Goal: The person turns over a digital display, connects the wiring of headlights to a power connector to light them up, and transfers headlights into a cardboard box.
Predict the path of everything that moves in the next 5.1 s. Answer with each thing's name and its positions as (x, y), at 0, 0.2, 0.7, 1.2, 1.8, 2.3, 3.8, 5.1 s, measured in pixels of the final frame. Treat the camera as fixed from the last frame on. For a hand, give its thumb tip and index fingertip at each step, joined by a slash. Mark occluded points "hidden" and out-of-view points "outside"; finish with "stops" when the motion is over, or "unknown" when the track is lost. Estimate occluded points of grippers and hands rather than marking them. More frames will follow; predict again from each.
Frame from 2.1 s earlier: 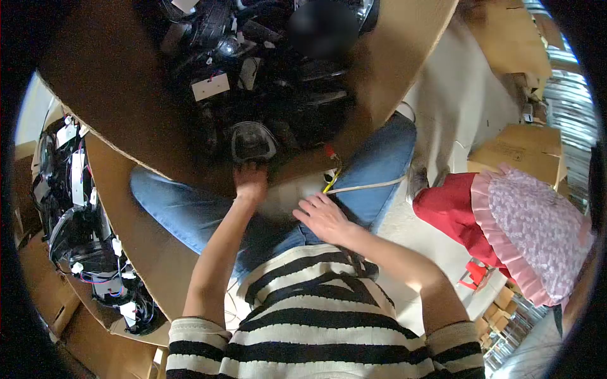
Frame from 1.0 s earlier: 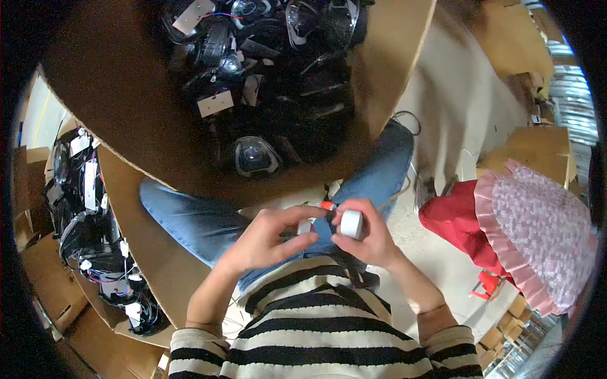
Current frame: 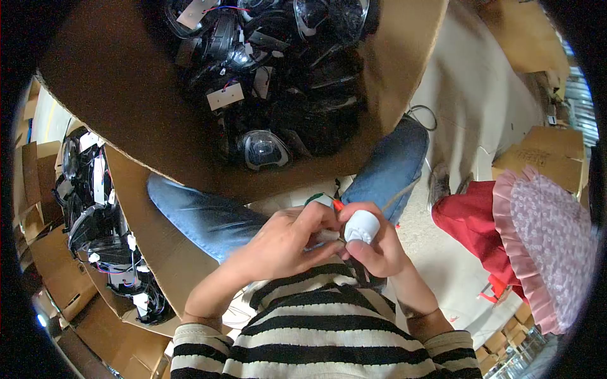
white round switch with power connector and test leads: (361, 227) (359, 222) (372, 226) (368, 215) (367, 216) (390, 246) (397, 234) (358, 248)
bunch of black headlights with white plugs: (265, 150) (265, 150) (265, 150) (265, 150) (255, 141) (249, 159) (257, 167) (249, 187)
left hand: (336, 246)/(330, 222) (327, 241)/(320, 223) (288, 151)/(284, 148) (277, 106)/(267, 108) (272, 146)/(279, 141) (298, 232)/(306, 215) (329, 251)/(339, 234) (241, 170)/(241, 167)
right hand: (345, 251)/(344, 216) (342, 242)/(341, 210) (355, 237)/(360, 210) (356, 222)/(360, 194) (351, 224)/(356, 194) (360, 265)/(369, 227) (386, 248)/(394, 215) (344, 254)/(352, 232)

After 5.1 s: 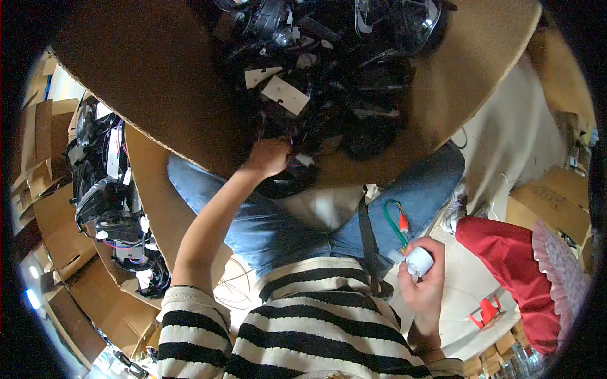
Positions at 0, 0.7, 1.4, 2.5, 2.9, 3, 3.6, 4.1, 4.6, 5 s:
white round switch with power connector and test leads: (418, 262) (404, 256) (432, 274) (481, 279) (496, 278) (500, 276) (501, 272) (503, 270) (490, 269) (487, 266)
bunch of black headlights with white plugs: (287, 171) (282, 171) (288, 158) (355, 179) (372, 179) (383, 182) (401, 181) (387, 175) (364, 152) (352, 159)
left hand: (284, 151)/(283, 148) (300, 146)/(302, 146) (370, 237)/(382, 224) (412, 259)/(440, 243) (455, 256)/(472, 243) (463, 255)/(473, 244) (472, 258)/(469, 256) (448, 245)/(449, 241) (354, 117)/(349, 113) (326, 138)/(322, 131)
right hand: (401, 266)/(416, 245) (389, 260)/(403, 240) (406, 278)/(426, 254) (457, 283)/(472, 265) (483, 281)/(496, 265) (488, 277)/(497, 265) (490, 273)/(498, 266) (510, 277)/(506, 261) (503, 269)/(497, 254) (498, 271)/(494, 251)

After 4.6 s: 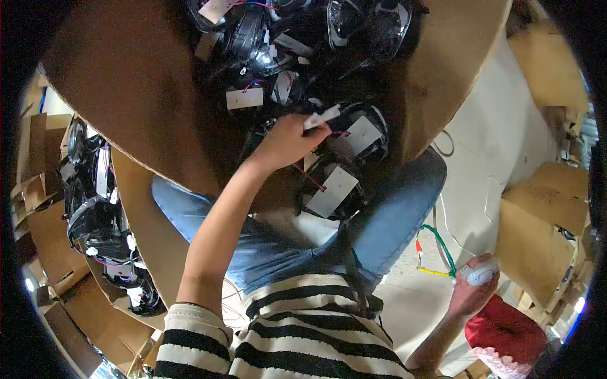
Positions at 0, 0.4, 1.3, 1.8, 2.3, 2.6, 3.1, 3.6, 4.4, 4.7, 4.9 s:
white round switch with power connector and test leads: (480, 274) (477, 270) (468, 266) (458, 271) (456, 274) (451, 278) (439, 285) (460, 317) (453, 312) (444, 316) (438, 316)
bunch of black headlights with white plugs: (341, 166) (335, 174) (344, 144) (389, 167) (443, 183) (403, 185) (399, 209) (372, 234) (373, 233) (355, 225) (343, 231)
left hand: (325, 132)/(322, 128) (304, 155)/(300, 148) (333, 199)/(345, 173) (322, 156)/(351, 123) (391, 174)/(398, 118) (307, 138)/(333, 86) (371, 209)/(379, 154) (390, 295)/(424, 275) (389, 295)/(422, 277) (386, 314)/(416, 295) (389, 326)/(413, 308)
right hand: (494, 272)/(486, 258) (489, 275)/(483, 254) (464, 272)/(466, 252) (440, 277)/(453, 261) (437, 281)/(449, 266) (433, 284)/(442, 272) (423, 291)/(435, 276) (435, 328)/(451, 307) (429, 320)/(441, 304) (423, 326)/(433, 309) (425, 329)/(432, 312)

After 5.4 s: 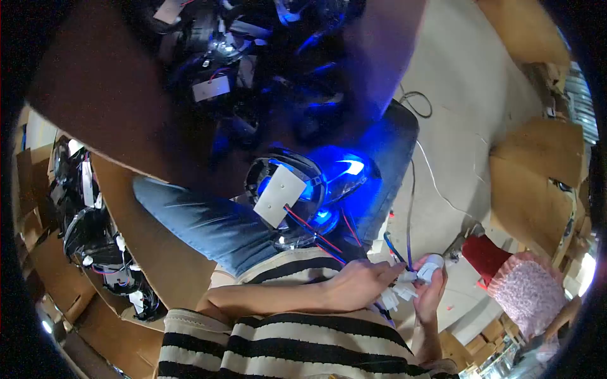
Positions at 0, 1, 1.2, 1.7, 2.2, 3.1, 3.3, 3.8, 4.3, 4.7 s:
white round switch with power connector and test leads: (430, 268) (427, 225) (421, 219) (410, 208) (391, 206) (384, 246) (392, 256) (409, 264) (417, 264) (434, 280)
bunch of black headlights with white plugs: (308, 191) (251, 116) (250, 118) (246, 127) (245, 130) (252, 150) (272, 169) (322, 153) (346, 118) (377, 197)
left hand: (381, 285)/(401, 262) (206, 57)/(216, 65) (221, 45)/(221, 49) (233, 53)/(235, 54) (251, 73)/(247, 67) (251, 184)/(263, 179) (220, 164)/(242, 156) (199, 124)/(224, 85) (241, 23)/(271, 2) (381, 287)/(387, 281)
right hand: (432, 271)/(425, 259) (436, 225)/(422, 215) (428, 221)/(415, 211) (402, 215)/(397, 200) (378, 216)/(379, 197) (371, 259)/(375, 236) (379, 270)/(383, 245) (395, 273)/(402, 252) (403, 272)/(411, 253) (416, 292)/(425, 269)

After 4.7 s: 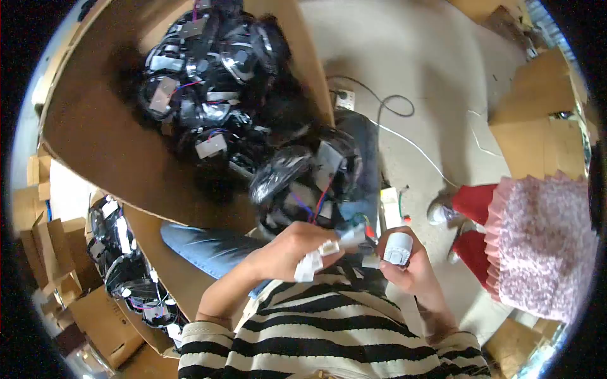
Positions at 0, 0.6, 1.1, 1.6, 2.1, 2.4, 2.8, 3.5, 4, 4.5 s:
white round switch with power connector and test leads: (397, 249) (418, 259) (414, 265) (405, 267) (399, 263) (398, 265) (424, 232) (397, 214) (359, 245) (351, 224)
bunch of black headlights with white plugs: (303, 185) (297, 197) (294, 197) (306, 206) (312, 218) (313, 212) (301, 188) (118, 321) (148, 288) (159, 278)
left hand: (332, 258)/(336, 252) (355, 268)/(371, 242) (350, 264)/(363, 243) (364, 295)/(376, 271) (368, 302)/(376, 276) (362, 300)/(372, 272) (191, 277)/(190, 247) unknown
right hand: (382, 264)/(385, 240) (398, 277)/(401, 255) (390, 279)/(399, 259) (396, 285)/(398, 265) (394, 274)/(393, 264) (397, 268)/(391, 263) (426, 229)/(426, 222) (395, 215)/(394, 201) (356, 254)/(354, 238) (347, 234)/(346, 219)

